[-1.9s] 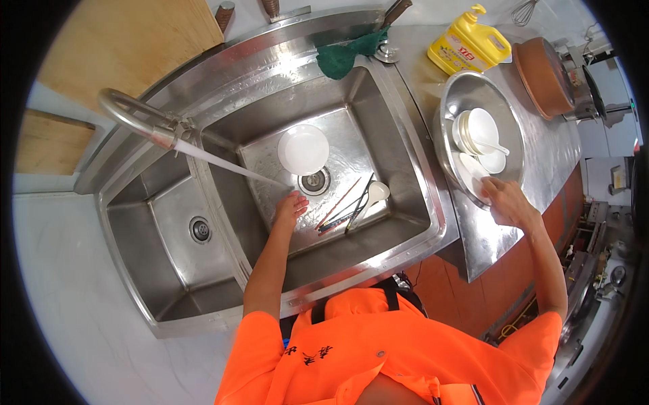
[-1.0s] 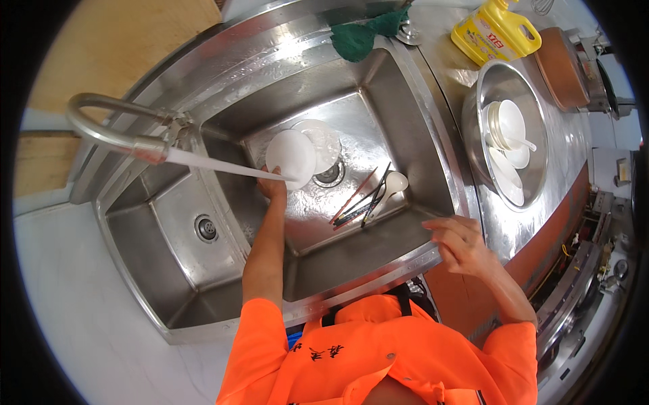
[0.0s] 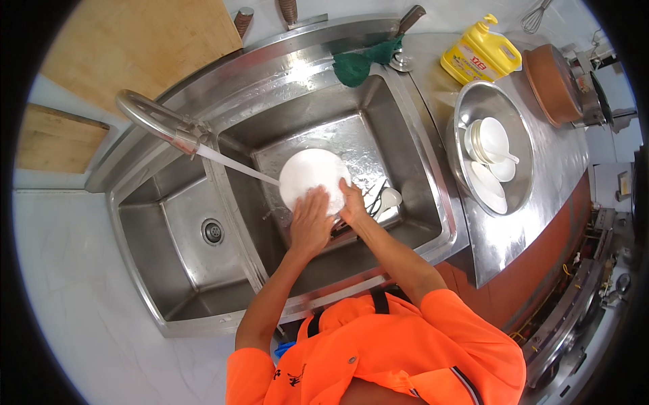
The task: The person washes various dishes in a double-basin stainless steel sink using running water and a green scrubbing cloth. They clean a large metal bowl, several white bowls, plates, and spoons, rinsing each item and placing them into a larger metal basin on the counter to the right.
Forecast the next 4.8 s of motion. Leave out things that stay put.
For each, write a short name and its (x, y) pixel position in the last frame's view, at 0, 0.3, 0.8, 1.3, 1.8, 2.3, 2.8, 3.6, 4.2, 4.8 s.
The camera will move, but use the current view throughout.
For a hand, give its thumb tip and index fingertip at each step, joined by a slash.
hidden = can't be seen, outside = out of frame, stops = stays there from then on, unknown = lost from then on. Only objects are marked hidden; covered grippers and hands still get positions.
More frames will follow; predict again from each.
white round plate: (314, 181) (306, 185) (298, 196) (309, 189) (310, 191) (302, 183) (296, 204) (309, 178) (297, 187) (306, 182)
left hand: (326, 215)/(319, 192) (286, 197)/(279, 190) (294, 204)/(284, 196) (291, 189)/(283, 186) (327, 217)/(323, 194) (289, 193)/(288, 188) (310, 183)/(297, 169) (306, 192)/(282, 177) (275, 180)/(274, 169) (306, 202)/(294, 179)
right hand: (340, 180)/(334, 177) (330, 183)/(326, 180) (319, 183)/(324, 186) (328, 175)/(325, 172) (334, 175)/(331, 174) (323, 163)/(322, 170) (320, 187)/(319, 183) (338, 168)/(331, 163) (302, 162)/(296, 162) (310, 175)/(307, 177)

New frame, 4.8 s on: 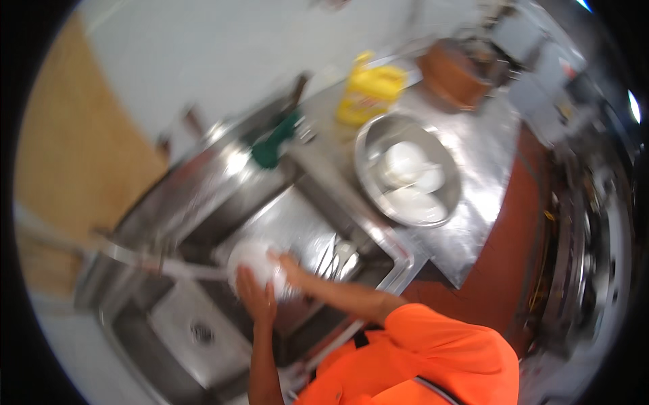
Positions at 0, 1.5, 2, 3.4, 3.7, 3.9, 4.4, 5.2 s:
white round plate: (258, 268) (268, 271) (278, 284) (414, 199) (404, 201) (396, 201) (399, 202) (393, 187)
left hand: (265, 285)/(247, 269) (261, 287)/(258, 284) (236, 280)/(260, 269) (395, 188)/(386, 183) (389, 189)/(377, 189) (384, 189)/(370, 190) (384, 191)/(373, 193) (260, 269)/(257, 274)
right hand: (260, 261)/(259, 263) (283, 271)/(280, 263) (303, 287)/(280, 280) (433, 212)/(425, 197) (426, 212)/(417, 197) (421, 210)/(408, 198) (428, 216)/(407, 200) (428, 251)/(411, 244)

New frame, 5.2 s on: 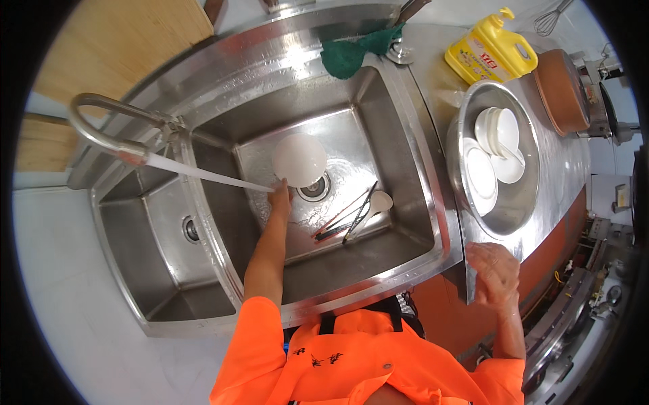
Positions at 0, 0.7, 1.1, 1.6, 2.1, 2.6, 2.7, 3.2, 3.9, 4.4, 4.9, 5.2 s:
white round plate: (299, 160) (292, 181) (296, 190) (304, 181) (295, 191) (295, 192) (297, 192) (304, 174) (285, 184) (300, 187) (299, 194) (303, 181)
left hand: (286, 181)/(281, 185) (277, 194)/(275, 193) (270, 198)/(263, 195) (305, 219)/(295, 195) (268, 190)/(264, 183) (278, 204)/(270, 197) (272, 196)/(271, 193) (322, 213)/(312, 185) (256, 186)/(257, 181) (262, 170)/(271, 178) (286, 177)/(273, 160) (309, 207)/(295, 178)
right hand: (486, 266)/(479, 251) (385, 230)/(380, 219) (311, 187)/(310, 182) (330, 174)/(323, 173) (306, 169)/(306, 173) (310, 182)/(310, 179) (309, 177)/(307, 175) (327, 164)/(320, 162) (304, 171)/(307, 172) (319, 184)/(315, 178) (317, 185)/(312, 180) (329, 174)/(320, 171)

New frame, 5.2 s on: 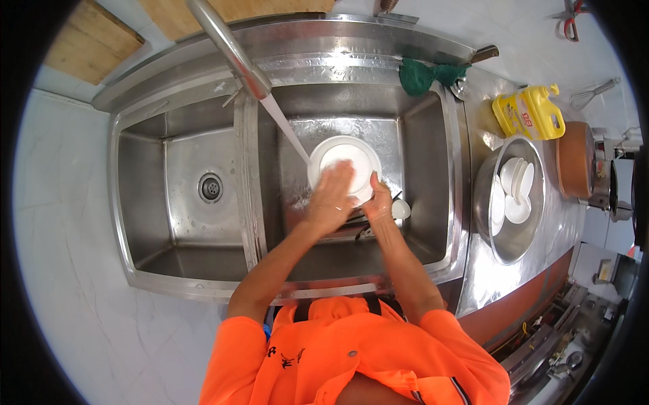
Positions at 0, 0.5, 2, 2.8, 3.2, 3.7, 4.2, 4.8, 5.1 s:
white round plate: (344, 171) (327, 175) (331, 178) (329, 174) (347, 183) (351, 207) (517, 226) (499, 202) (490, 200)
left hand: (351, 196)/(348, 166) (312, 172)/(306, 162) (297, 152)/(302, 159) (313, 176)/(310, 167) (326, 177)/(325, 173) (311, 168)/(326, 167) (398, 180)/(404, 177) (393, 184)/(399, 181) (370, 191)/(376, 189)
right hand: (373, 171)/(363, 167) (352, 162)/(342, 163) (354, 171)/(347, 166) (364, 198)/(368, 171) (361, 197)/(358, 189) (399, 235)/(399, 217) (519, 251)/(528, 239) (502, 222)/(507, 210) (496, 219)/(499, 202)

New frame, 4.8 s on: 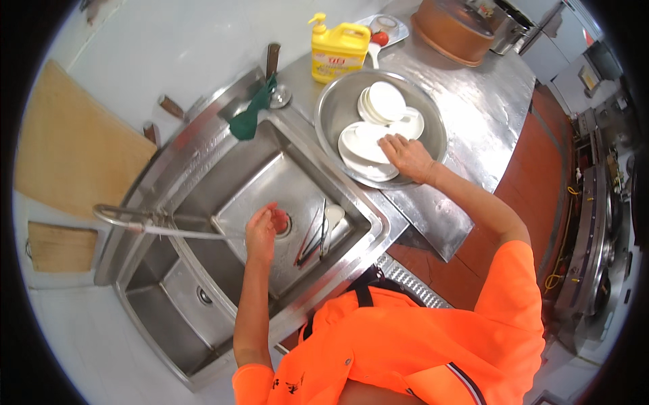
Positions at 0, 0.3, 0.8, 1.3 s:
left hand: (268, 211)/(276, 204) (271, 225)/(277, 219) (314, 240)/(307, 234) (326, 240)/(316, 228)
right hand: (394, 154)/(385, 141) (387, 157)/(372, 143) stops

